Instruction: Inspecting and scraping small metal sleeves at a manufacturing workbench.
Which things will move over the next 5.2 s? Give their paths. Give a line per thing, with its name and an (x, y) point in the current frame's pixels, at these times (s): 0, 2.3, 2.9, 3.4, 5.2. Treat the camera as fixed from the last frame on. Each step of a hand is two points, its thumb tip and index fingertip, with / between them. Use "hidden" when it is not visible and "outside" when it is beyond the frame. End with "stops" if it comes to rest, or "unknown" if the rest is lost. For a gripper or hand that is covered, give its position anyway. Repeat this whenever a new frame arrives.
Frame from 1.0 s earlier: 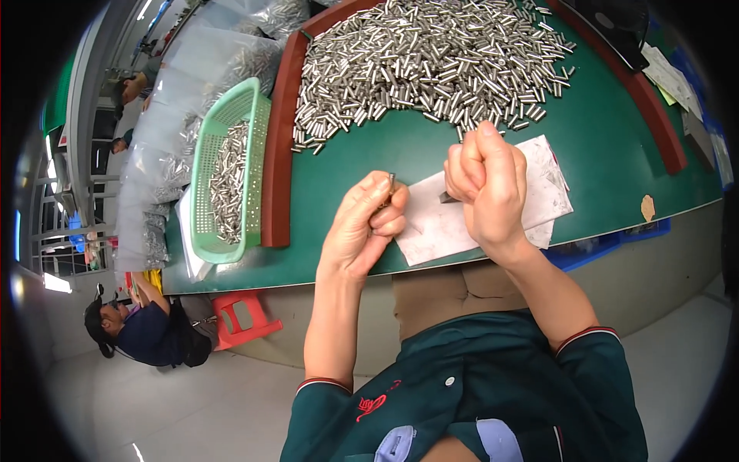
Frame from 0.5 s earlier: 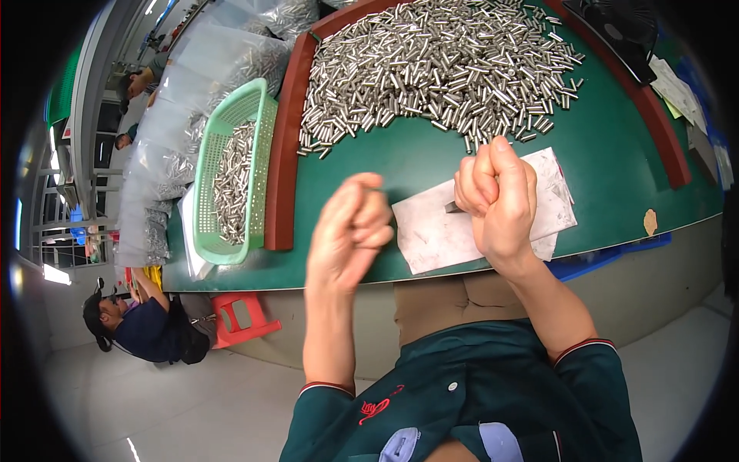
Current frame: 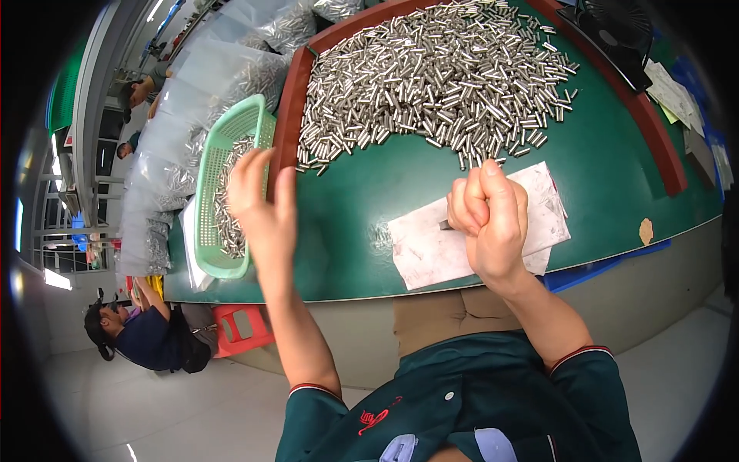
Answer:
left hand: (288, 170)/(273, 155) (327, 180)/(328, 169) (346, 202)/(345, 202) (372, 216)/(371, 214) (385, 217)/(399, 215)
right hand: (490, 163)/(487, 217) (504, 162)/(500, 217) (505, 163)/(499, 216) unknown

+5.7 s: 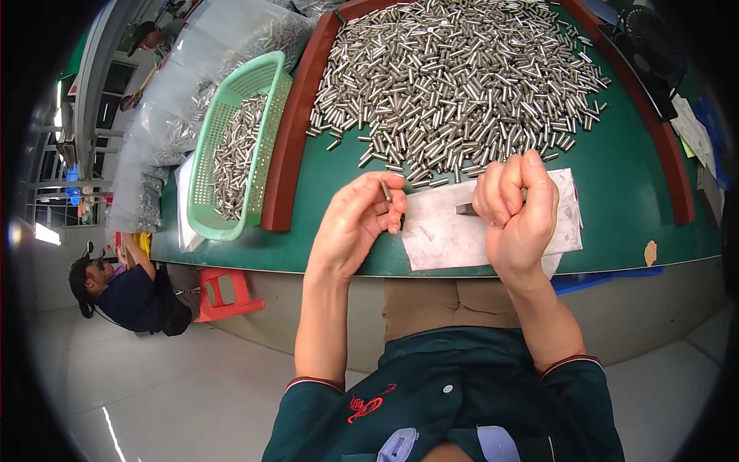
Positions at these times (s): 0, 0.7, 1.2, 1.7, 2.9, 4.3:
small metal sleeve: hidden (390, 181) (390, 197) (383, 186) (364, 183) (451, 213)
left hand: (375, 178)/(400, 188) (392, 187)/(385, 187) (384, 194)/(383, 186) (378, 188)/(388, 180) (352, 167)/(370, 171) (436, 213)/(438, 211)

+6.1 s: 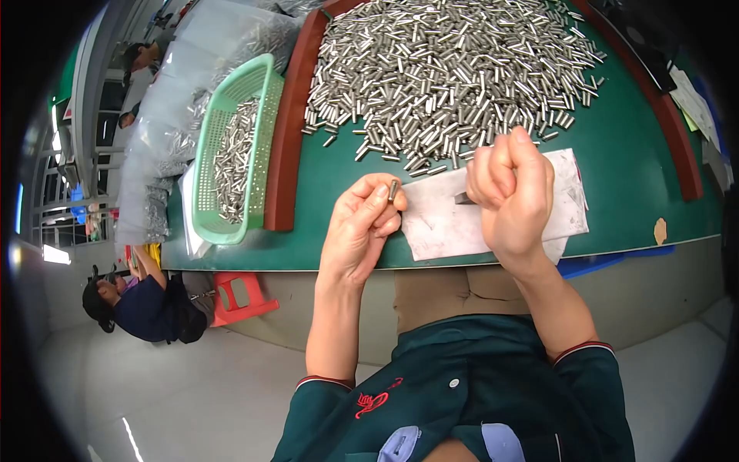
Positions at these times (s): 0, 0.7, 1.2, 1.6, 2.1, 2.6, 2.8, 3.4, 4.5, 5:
small metal sleeve: (390, 158) (394, 159) (385, 176) (379, 175) hidden hidden hidden hidden hidden hidden
small metal sleeve: hidden hidden hidden hidden hidden (367, 161) (379, 179) (388, 178) (452, 215) (449, 212)
left hand: (389, 186)/(399, 184) (391, 167)/(381, 163) (380, 174)/(390, 168) (373, 169)/(390, 164) (330, 150)/(350, 164) (368, 162)/(369, 169) (371, 175)/(386, 178) (385, 180)/(391, 179) (443, 208)/(440, 210) (442, 216)/(432, 216)
right hand: (522, 129)/(514, 188) (526, 128)/(518, 186) (528, 128)/(516, 186) (526, 128)/(519, 185) (526, 128)/(520, 184) (528, 129)/(521, 184) (527, 129)/(520, 185) (525, 127)/(519, 183) (521, 126)/(518, 183) (535, 127)/(531, 185)

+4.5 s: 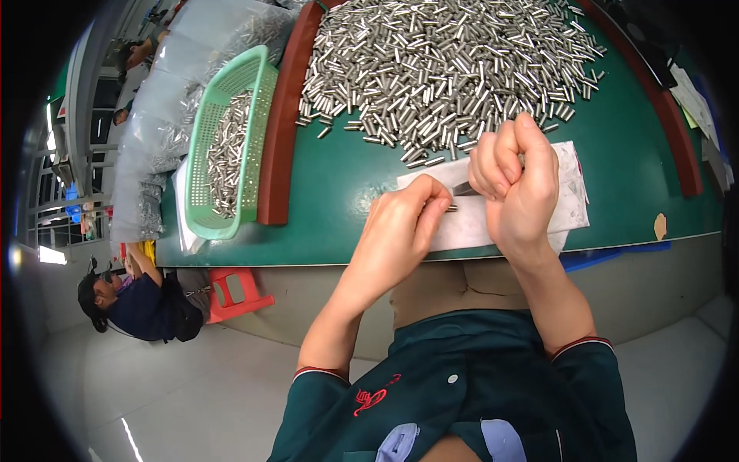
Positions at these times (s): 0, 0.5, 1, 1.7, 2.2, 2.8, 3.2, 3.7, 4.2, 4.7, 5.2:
small metal sleeve: (450, 208) (447, 204) (446, 204) (389, 181) hidden hidden hidden hidden hidden hidden hidden
small metal sleeve: hidden hidden hidden hidden hidden hidden hidden hidden hidden (383, 168) (411, 185)
left hand: (441, 200)/(437, 202) (440, 209)/(430, 209) (439, 210)/(429, 212) (385, 176)/(402, 166) (361, 144)/(366, 154) (367, 160)/(376, 161) (367, 157)/(382, 158) (366, 157)/(381, 164) (358, 143)/(347, 145) (375, 168)/(382, 167) (404, 178)/(412, 182)

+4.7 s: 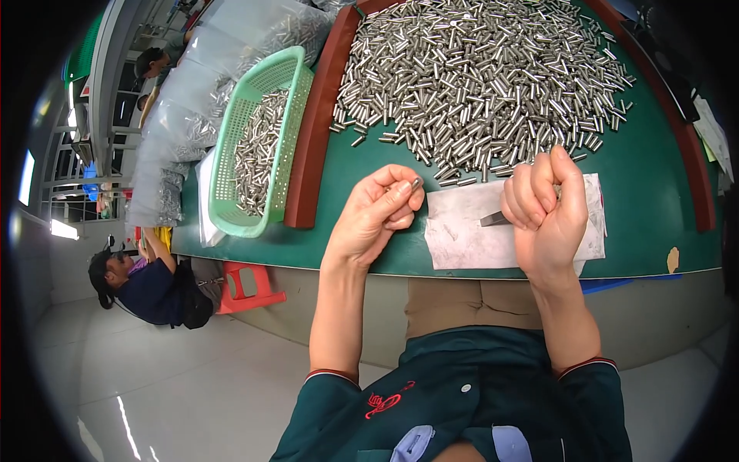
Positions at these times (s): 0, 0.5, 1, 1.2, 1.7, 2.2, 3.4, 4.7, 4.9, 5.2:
small metal sleeve: (416, 184) (442, 202) (468, 218) (470, 218) (470, 218) (471, 219) hidden hidden hidden hidden
left hand: (408, 182)/(415, 182) (436, 195)/(442, 200) (461, 221)/(455, 215) (461, 221)/(454, 218) (462, 220)/(454, 221) (463, 223)/(455, 226) (380, 165)/(400, 184) (456, 227)/(452, 219) (457, 219)/(453, 214) (455, 220)/(451, 215)
right hand: (560, 147)/(554, 203) (558, 145)/(553, 201) (564, 147)/(557, 202) (567, 146)/(556, 201) (560, 146)/(552, 202) (535, 162)/(525, 221) (547, 154)/(540, 212) (552, 150)/(541, 207) (561, 152)/(548, 207) (550, 145)/(541, 201)

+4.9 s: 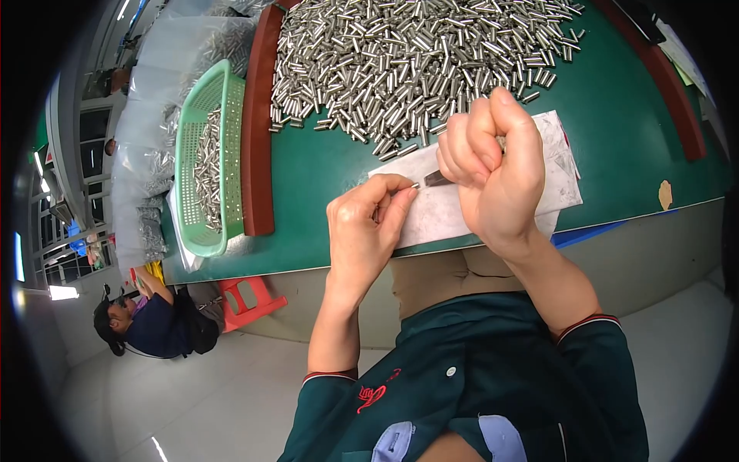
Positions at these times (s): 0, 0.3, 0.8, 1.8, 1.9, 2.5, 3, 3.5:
flat metal scraper blade: (436, 179) (432, 181) (427, 183) (422, 190) (421, 186) (422, 180) stops
small metal sleeve: (413, 186) (416, 186) (415, 186) (365, 181) (364, 184) hidden hidden hidden
left hand: (409, 192)/(403, 188) (408, 193)/(403, 189) (411, 194)/(405, 190) (353, 177)/(372, 174) (353, 178)/(372, 169) (316, 153)/(330, 170) (327, 142)/(319, 145) (331, 156)/(326, 159)
right hand: (497, 92)/(496, 158) (482, 88)/(486, 153) (479, 87)/(479, 156) (457, 99)/(466, 166) (470, 95)/(473, 163) (493, 97)/(494, 162) stops

